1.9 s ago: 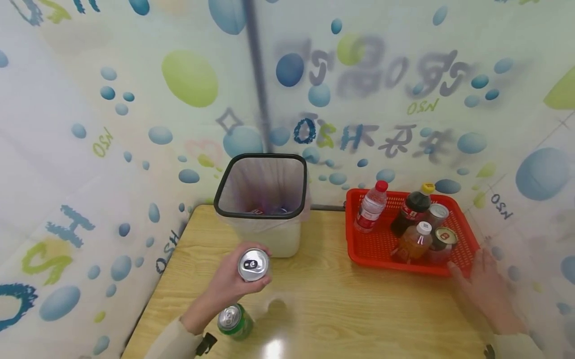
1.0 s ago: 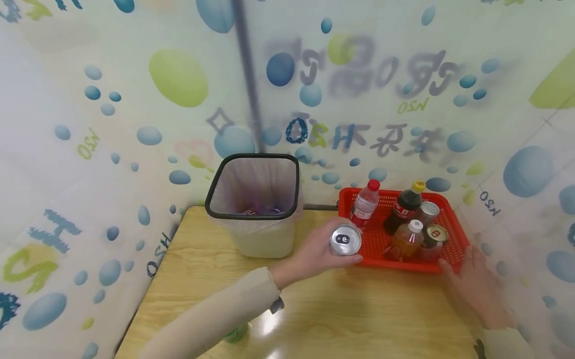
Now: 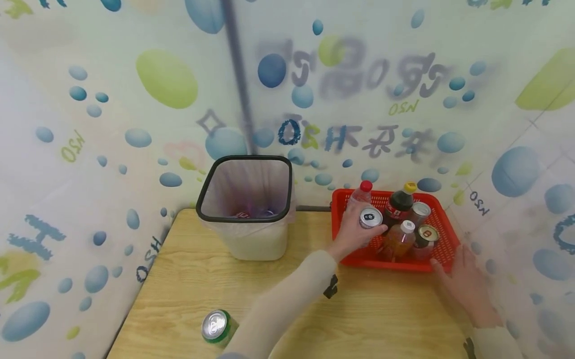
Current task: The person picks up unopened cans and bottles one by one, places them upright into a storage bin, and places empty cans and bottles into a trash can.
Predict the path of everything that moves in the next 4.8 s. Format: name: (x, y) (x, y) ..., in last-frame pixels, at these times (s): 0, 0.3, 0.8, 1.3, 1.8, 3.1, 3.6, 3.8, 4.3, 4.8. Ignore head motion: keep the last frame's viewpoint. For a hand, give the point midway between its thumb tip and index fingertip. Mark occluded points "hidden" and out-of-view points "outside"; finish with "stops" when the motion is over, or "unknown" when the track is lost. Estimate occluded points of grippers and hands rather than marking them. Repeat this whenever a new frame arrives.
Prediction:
slim silver can: (369, 220) (368, 223) (371, 228) (370, 226) (368, 227) (365, 232) stops
left hand: (374, 216) (372, 219) (373, 226) (371, 223) (364, 224) (351, 229) (320, 237) (301, 246) (251, 261) (229, 284)

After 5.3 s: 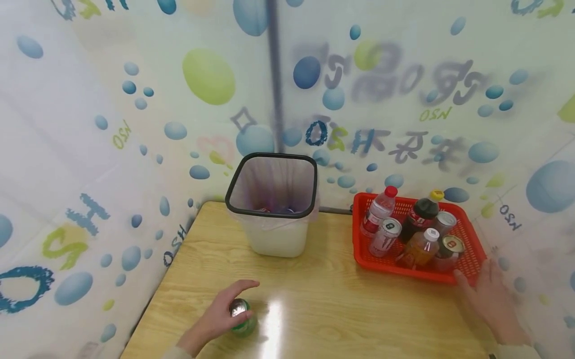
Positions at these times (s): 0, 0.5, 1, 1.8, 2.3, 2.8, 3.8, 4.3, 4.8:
green soda can: (241, 316) (246, 310) (253, 297) (267, 296) (310, 281) (356, 249) (382, 242) stops
left hand: (251, 298) (254, 295) (246, 279) (271, 296) (314, 282) (362, 248) (383, 239) (380, 245) (381, 246)

